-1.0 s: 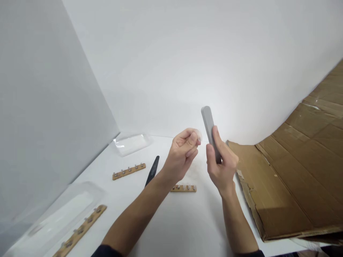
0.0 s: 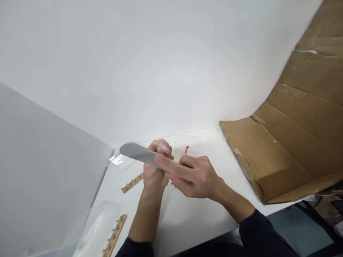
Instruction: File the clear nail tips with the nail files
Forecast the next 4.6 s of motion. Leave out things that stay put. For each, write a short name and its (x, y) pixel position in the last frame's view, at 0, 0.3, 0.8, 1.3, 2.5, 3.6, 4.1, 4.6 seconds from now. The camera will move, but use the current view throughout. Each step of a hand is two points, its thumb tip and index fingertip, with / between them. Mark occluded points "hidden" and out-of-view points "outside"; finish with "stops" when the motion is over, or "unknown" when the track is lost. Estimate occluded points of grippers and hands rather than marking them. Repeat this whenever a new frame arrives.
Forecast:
gray nail buffer file: (152, 158) (156, 151) (178, 138) (181, 150) (172, 141) (173, 140) (174, 136) (173, 140)
clear nail tip: (166, 149) (167, 149) (169, 148) (163, 146) (161, 141) (160, 141) (167, 140) (166, 139)
left hand: (164, 147)/(165, 154) (169, 148)/(165, 156) (166, 144)/(171, 152) (159, 146)/(167, 151) (158, 140)/(164, 145) (154, 140)/(163, 145) (162, 138)/(171, 145) (161, 139)/(170, 145)
right hand: (172, 169)/(154, 160) (176, 163)/(157, 152) (186, 151)/(177, 130) (184, 153)/(176, 134) (179, 153)/(170, 133) (178, 148)/(166, 136) (182, 147)/(170, 135) (180, 149)/(171, 135)

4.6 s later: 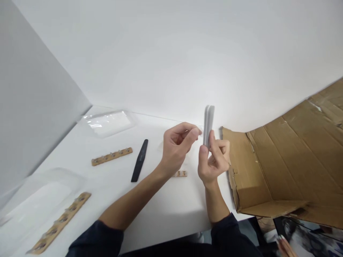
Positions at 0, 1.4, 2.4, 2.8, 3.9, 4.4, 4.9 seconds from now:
gray nail buffer file: (207, 134) (205, 134) (193, 134) (193, 136) (200, 133) (204, 134) (203, 134)
clear nail tip: (201, 131) (200, 131) (182, 119) (184, 121) (191, 128) (198, 134) (195, 130)
left hand: (200, 129)/(199, 137) (201, 129)/(199, 137) (181, 114)/(182, 124) (182, 117)/(184, 126) (189, 126)/(191, 134) (193, 131)/(197, 139) (191, 129)/(195, 135)
right hand: (206, 145)/(215, 130) (204, 146)/(212, 130) (196, 144)/(199, 129) (196, 145)/(200, 132) (204, 143)/(202, 131) (211, 146)/(208, 134) (209, 147)/(208, 133)

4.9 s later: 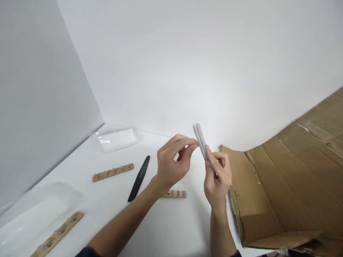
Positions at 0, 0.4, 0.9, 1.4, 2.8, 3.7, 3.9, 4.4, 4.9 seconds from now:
gray nail buffer file: (204, 148) (202, 147) (202, 149) (204, 152) (207, 156) (207, 155) (209, 154) stops
left hand: (194, 143)/(198, 149) (197, 140)/(195, 150) (197, 140)/(193, 150) (199, 142)/(197, 150) (199, 140)/(197, 146) (197, 139)/(197, 145) (202, 143)/(202, 148) (196, 138)/(196, 144) (199, 140)/(199, 145)
right hand: (210, 162)/(208, 147) (209, 161)/(206, 145) (208, 161)/(205, 147) (210, 159)/(205, 145) (215, 156)/(205, 145) stops

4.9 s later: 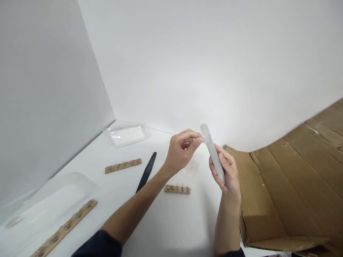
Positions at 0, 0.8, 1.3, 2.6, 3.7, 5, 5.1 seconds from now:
gray nail buffer file: (213, 153) (214, 152) (211, 150) (212, 151) (219, 149) (211, 152) (212, 149)
clear nail tip: (204, 139) (206, 141) (204, 140) (205, 142) (200, 140) (203, 149) (206, 149)
left hand: (203, 138)/(203, 143) (204, 140)/(205, 145) (204, 139)/(205, 144) (204, 142)/(204, 148) (201, 138)/(199, 145) (204, 147)/(199, 157) (204, 147)/(201, 158)
right hand: (220, 152)/(210, 143) (221, 151)/(211, 142) (215, 154)/(211, 143) (215, 157)/(211, 145) (222, 159)/(222, 146) (217, 161)/(219, 151) (217, 160)/(219, 150)

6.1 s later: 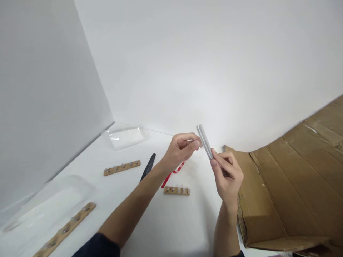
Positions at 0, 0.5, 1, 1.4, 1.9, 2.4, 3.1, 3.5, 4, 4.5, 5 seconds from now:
clear nail tip: (200, 143) (206, 148) (206, 148) (205, 147) (201, 143) (200, 147) (208, 154) (196, 141) (199, 143) (205, 150) (205, 145)
left hand: (203, 145)/(201, 150) (206, 147)/(202, 153) (207, 146)/(203, 153) (207, 146)/(204, 153) (203, 144)/(198, 152) (201, 147)/(197, 156) (211, 155)/(207, 159) (197, 140)/(193, 148) (198, 141)/(195, 149) (206, 149)/(205, 154) (201, 144)/(204, 148)

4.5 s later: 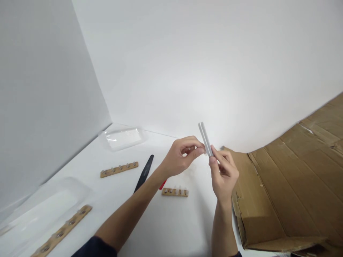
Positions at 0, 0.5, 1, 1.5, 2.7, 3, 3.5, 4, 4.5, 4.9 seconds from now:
gray nail buffer file: (208, 148) (210, 148) (210, 149) (213, 148) (211, 150) (211, 151) (212, 151) (212, 151) (217, 150) (217, 154)
clear nail tip: (205, 151) (205, 145) (204, 145) (210, 150) (205, 145) (205, 144) (206, 147) (206, 146) (203, 146) (200, 142)
left hand: (206, 150)/(205, 155) (201, 145)/(204, 149) (200, 145)/(204, 149) (205, 150)/(209, 154) (201, 145)/(204, 149) (200, 145)/(204, 148) (200, 147)/(206, 151) (201, 147)/(206, 150) (202, 144)/(202, 151) (200, 139)/(198, 148)
right hand: (212, 158)/(211, 146) (215, 159)/(215, 148) (215, 159)/(212, 147) (217, 157)/(214, 146) (217, 156)/(212, 148) (216, 160)/(212, 148) (215, 160)/(213, 149) (216, 161)/(214, 149) (220, 157)/(219, 147) (222, 157)/(215, 147)

